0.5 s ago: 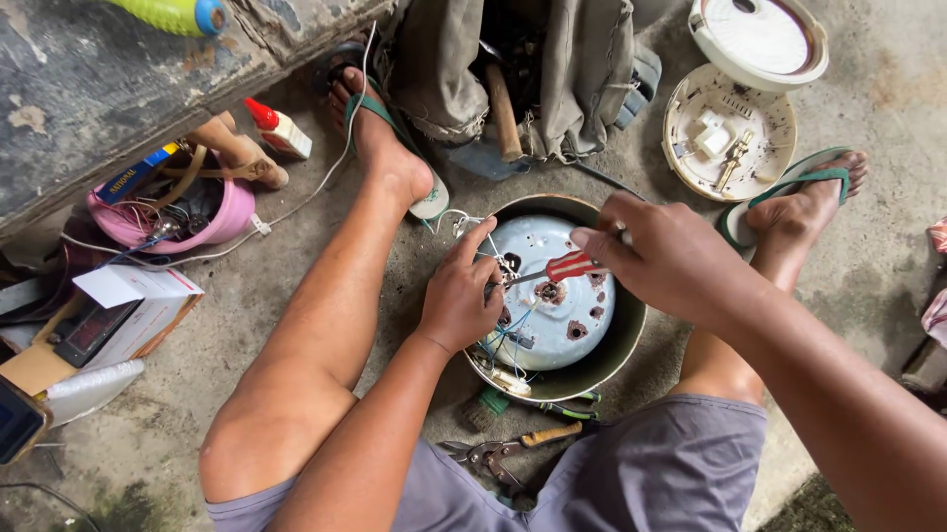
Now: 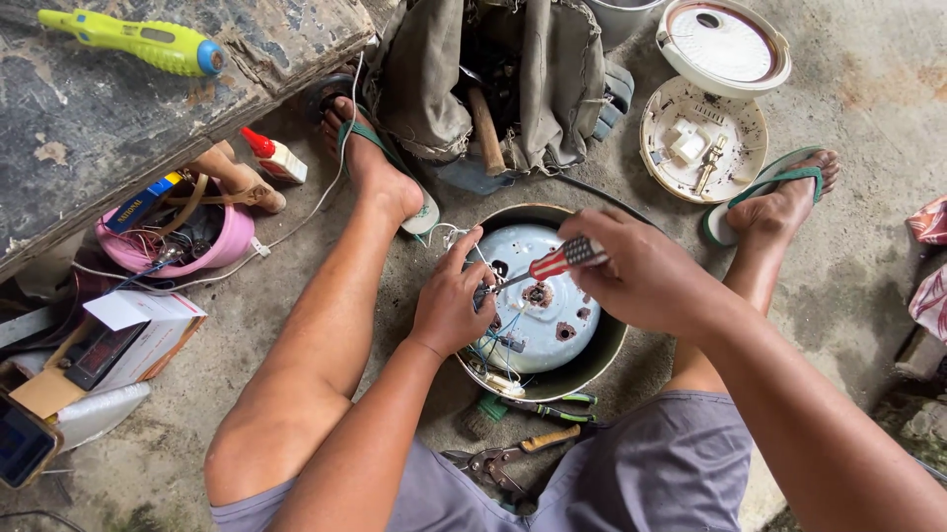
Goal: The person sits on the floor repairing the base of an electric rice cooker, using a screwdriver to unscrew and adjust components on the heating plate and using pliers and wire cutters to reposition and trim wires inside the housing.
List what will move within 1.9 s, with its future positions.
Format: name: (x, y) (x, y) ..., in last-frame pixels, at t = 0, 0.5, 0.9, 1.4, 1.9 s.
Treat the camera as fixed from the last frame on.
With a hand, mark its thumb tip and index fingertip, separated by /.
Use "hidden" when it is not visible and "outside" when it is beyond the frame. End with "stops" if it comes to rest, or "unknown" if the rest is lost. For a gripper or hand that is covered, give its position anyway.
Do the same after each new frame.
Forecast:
right hand: (574, 280)/(553, 251) (573, 264)/(582, 245) (571, 287)/(551, 270) (579, 258)/(599, 242) (577, 293)/(563, 259)

